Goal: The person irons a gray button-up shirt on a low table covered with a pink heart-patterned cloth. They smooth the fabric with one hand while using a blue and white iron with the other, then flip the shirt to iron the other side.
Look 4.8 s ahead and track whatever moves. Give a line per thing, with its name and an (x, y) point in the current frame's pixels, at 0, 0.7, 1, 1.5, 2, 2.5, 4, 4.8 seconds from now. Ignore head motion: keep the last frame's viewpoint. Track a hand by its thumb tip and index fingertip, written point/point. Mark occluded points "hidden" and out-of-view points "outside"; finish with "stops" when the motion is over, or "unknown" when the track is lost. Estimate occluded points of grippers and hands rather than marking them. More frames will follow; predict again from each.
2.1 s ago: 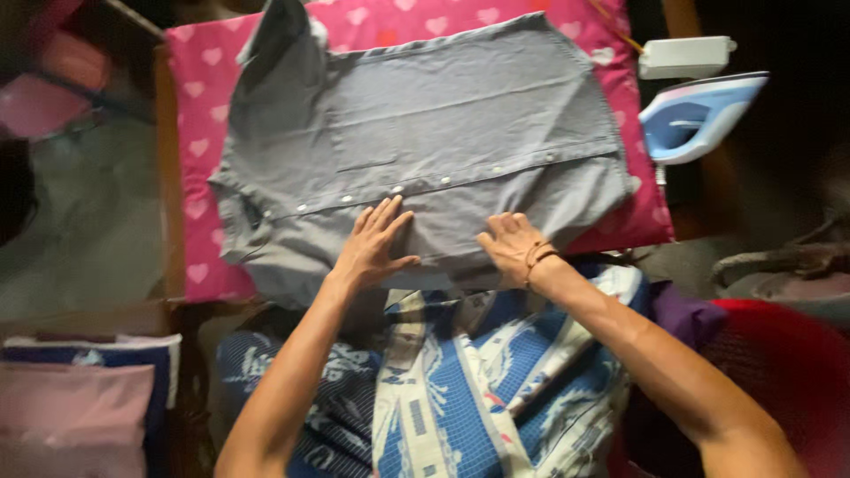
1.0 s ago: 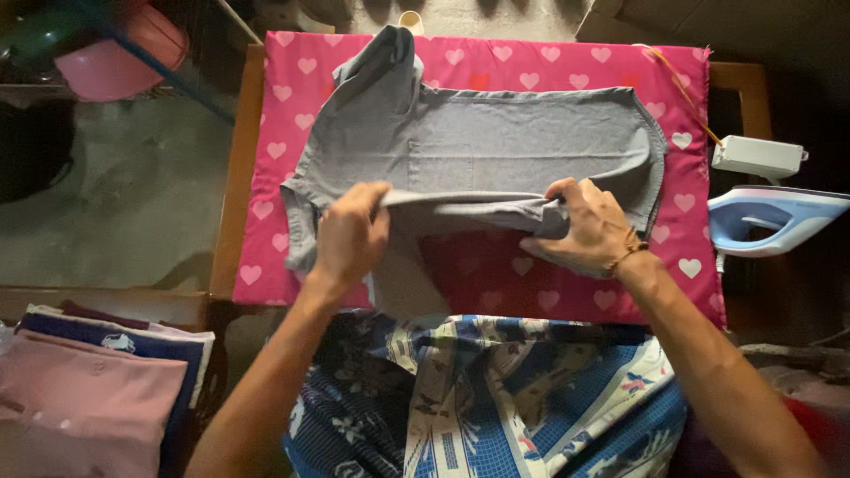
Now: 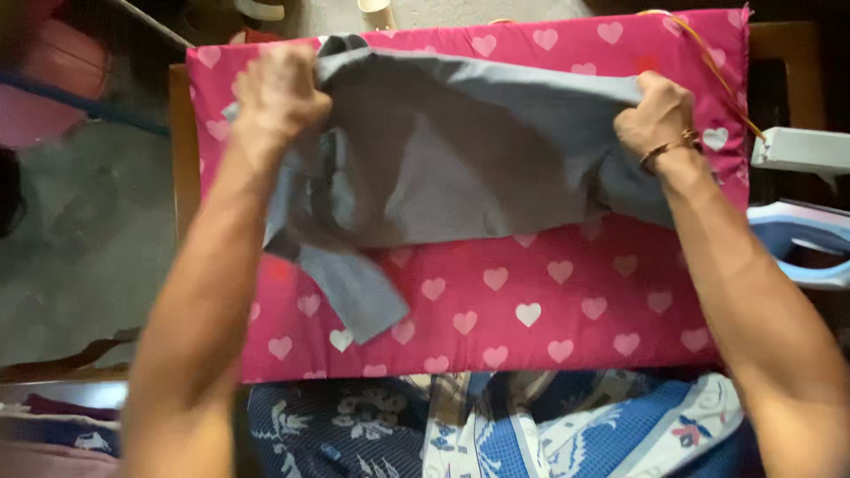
gray button-up shirt: (458, 159) (463, 216) (481, 353) (478, 292) (499, 212) (484, 201) (458, 174) (461, 171)
left hand: (311, 96)/(307, 69) (357, 248)/(357, 237) (342, 340)/(342, 341) (322, 230)/(330, 216) (376, 108)/(364, 84) (348, 68)/(340, 60) (290, 246)/(261, 233) (282, 132)/(280, 139)
right hand: (637, 108)/(639, 107) (612, 195)/(609, 191) (657, 273)/(634, 263) (702, 194)/(708, 163) (643, 107)/(657, 90) (639, 61)/(657, 42) (327, 104)/(326, 115) (336, 171)/(363, 172)

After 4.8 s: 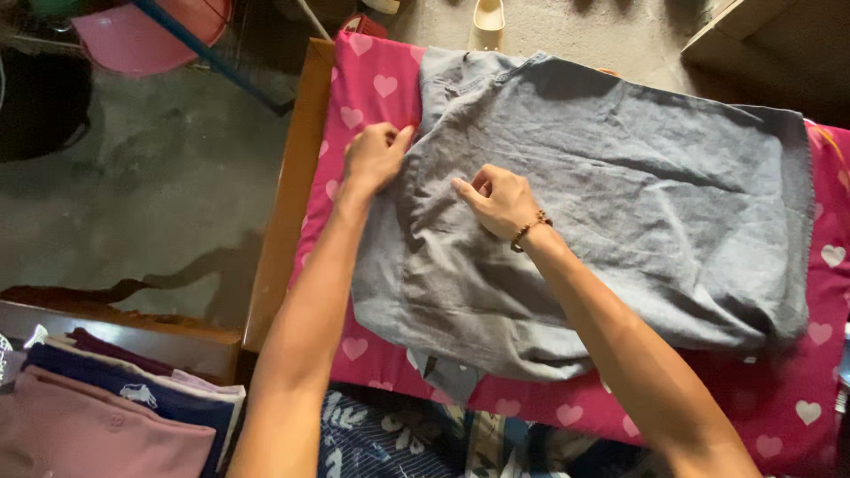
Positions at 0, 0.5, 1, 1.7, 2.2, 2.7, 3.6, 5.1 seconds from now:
gray button-up shirt: (584, 219) (590, 221) (585, 217) (592, 218) (600, 243) (601, 251) (576, 222) (602, 269)
left hand: (409, 132)/(399, 137) (452, 143)/(443, 125) (393, 97)/(374, 88) (355, 259)/(343, 250) (388, 325)/(365, 305) (370, 307)/(360, 289) (524, 377)/(541, 364) (386, 312)/(375, 310)
right hand: (459, 186)/(478, 192) (469, 192)/(481, 201) (469, 193)/(478, 204) (506, 290)/(518, 266) (471, 434)/(487, 398) (485, 459)/(498, 455) (801, 328)/(814, 307) (448, 397)/(462, 362)

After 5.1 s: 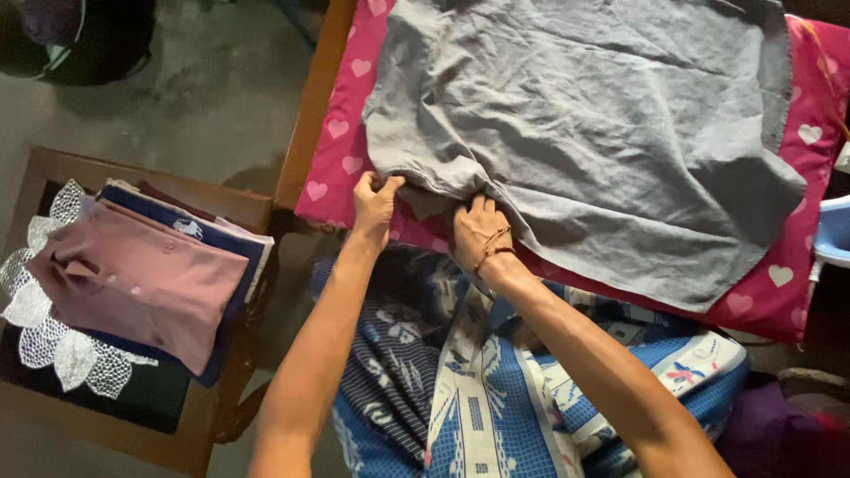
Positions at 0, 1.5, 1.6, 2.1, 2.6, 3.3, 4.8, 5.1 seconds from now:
gray button-up shirt: (584, 133) (569, 113) (567, 115) (576, 133) (576, 133) (545, 136) (562, 130) (550, 130)
left hand: (400, 175)/(391, 177) (365, 103)/(354, 105) (365, 107)/(355, 104) (463, 203)/(439, 153) (581, 228)/(581, 181) (692, 189)/(700, 141) (744, 228)/(766, 181) (750, 196)/(756, 156)
right hand: (450, 241)/(463, 212) (446, 143)/(457, 136) (451, 143)/(459, 138) (500, 221)/(522, 176) (703, 249)/(733, 237) (753, 156)/(757, 165) (758, 191)/(781, 195) (758, 161)/(760, 164)

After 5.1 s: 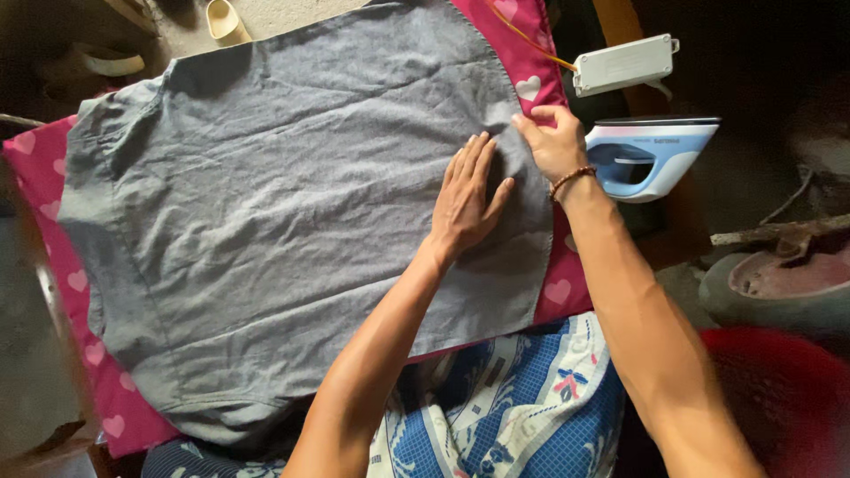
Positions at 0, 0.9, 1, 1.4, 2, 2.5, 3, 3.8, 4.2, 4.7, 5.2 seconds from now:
blue and white iron: (647, 157) (647, 157) (647, 157) (644, 152) (498, 304) (527, 270) (528, 243) (380, 312) (362, 293) (370, 273) (494, 241)
left hand: (509, 184)/(490, 141) (532, 195)/(525, 146) (543, 211)/(533, 157) (588, 258)/(593, 205) (490, 336)/(423, 273) (488, 344)/(433, 268) (466, 316)/(428, 257) (311, 297)/(265, 261) (309, 299)/(263, 263) (323, 302)/(278, 265) (442, 280)/(418, 234)
right hand: (517, 122)/(526, 118) (542, 178)/(557, 181) (587, 193)/(606, 225) (628, 178)/(672, 165) (481, 274)/(476, 238) (513, 236)/(520, 211) (516, 201)/(527, 181) (373, 286)/(370, 255) (345, 258)/(345, 230) (357, 242)/(362, 216) (486, 203)/(494, 171)

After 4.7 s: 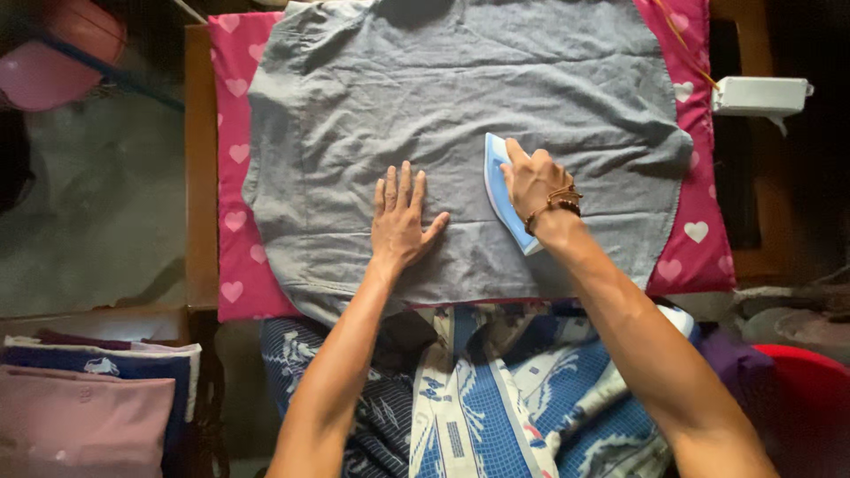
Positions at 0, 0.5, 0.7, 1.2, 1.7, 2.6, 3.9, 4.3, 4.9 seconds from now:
blue and white iron: (514, 194) (630, 195) (631, 219) (643, 229) (667, 204) (637, 253) (489, 200) (444, 236) (373, 222)
left hand: (446, 217)/(418, 173) (556, 226)/(547, 180) (570, 220)/(554, 172) (573, 219)/(558, 172) (570, 219)/(558, 175) (537, 259)/(528, 213) (434, 233)/(411, 196) (378, 221)/(354, 187) (329, 217)/(311, 198)
right hand: (503, 168)/(512, 147) (625, 164)/(641, 138) (627, 193)/(640, 169) (635, 202)/(650, 179) (663, 168)/(682, 150) (628, 226)/(643, 207) (477, 175)/(485, 150) (438, 214)/(437, 190) (370, 205)/(367, 180)

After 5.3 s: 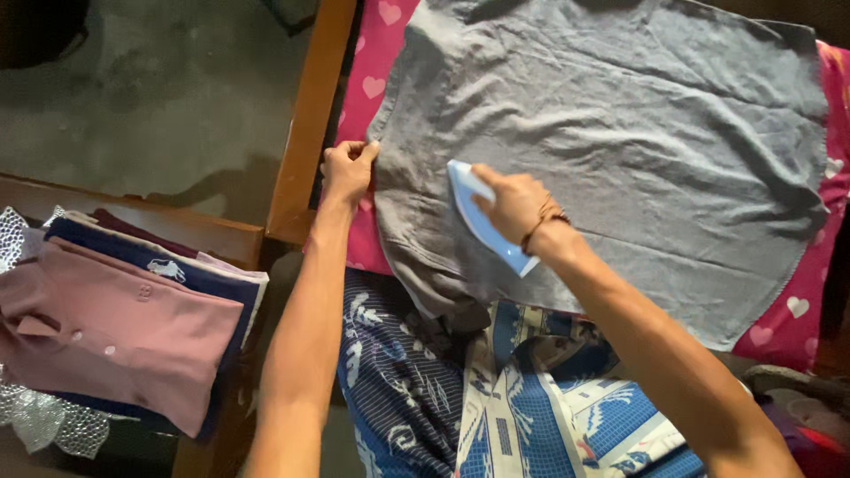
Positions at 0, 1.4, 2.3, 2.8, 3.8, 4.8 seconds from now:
gray button-up shirt: (591, 159) (589, 173) (569, 164) (569, 164) (569, 164) (605, 164)
blue and white iron: (490, 216) (541, 203) (726, 304) (736, 306) (646, 301) (476, 246)
left hand: (378, 150)/(366, 151) (372, 154)/(359, 148) (601, 256)/(598, 213) (653, 292)/(661, 249) (533, 250)/(529, 209) (387, 188)/(380, 184)
right hand: (474, 197)/(476, 167) (532, 175)/(537, 153) (727, 282)/(739, 254) (740, 286)/(759, 259) (634, 282)/(637, 251) (445, 244)/(429, 217)

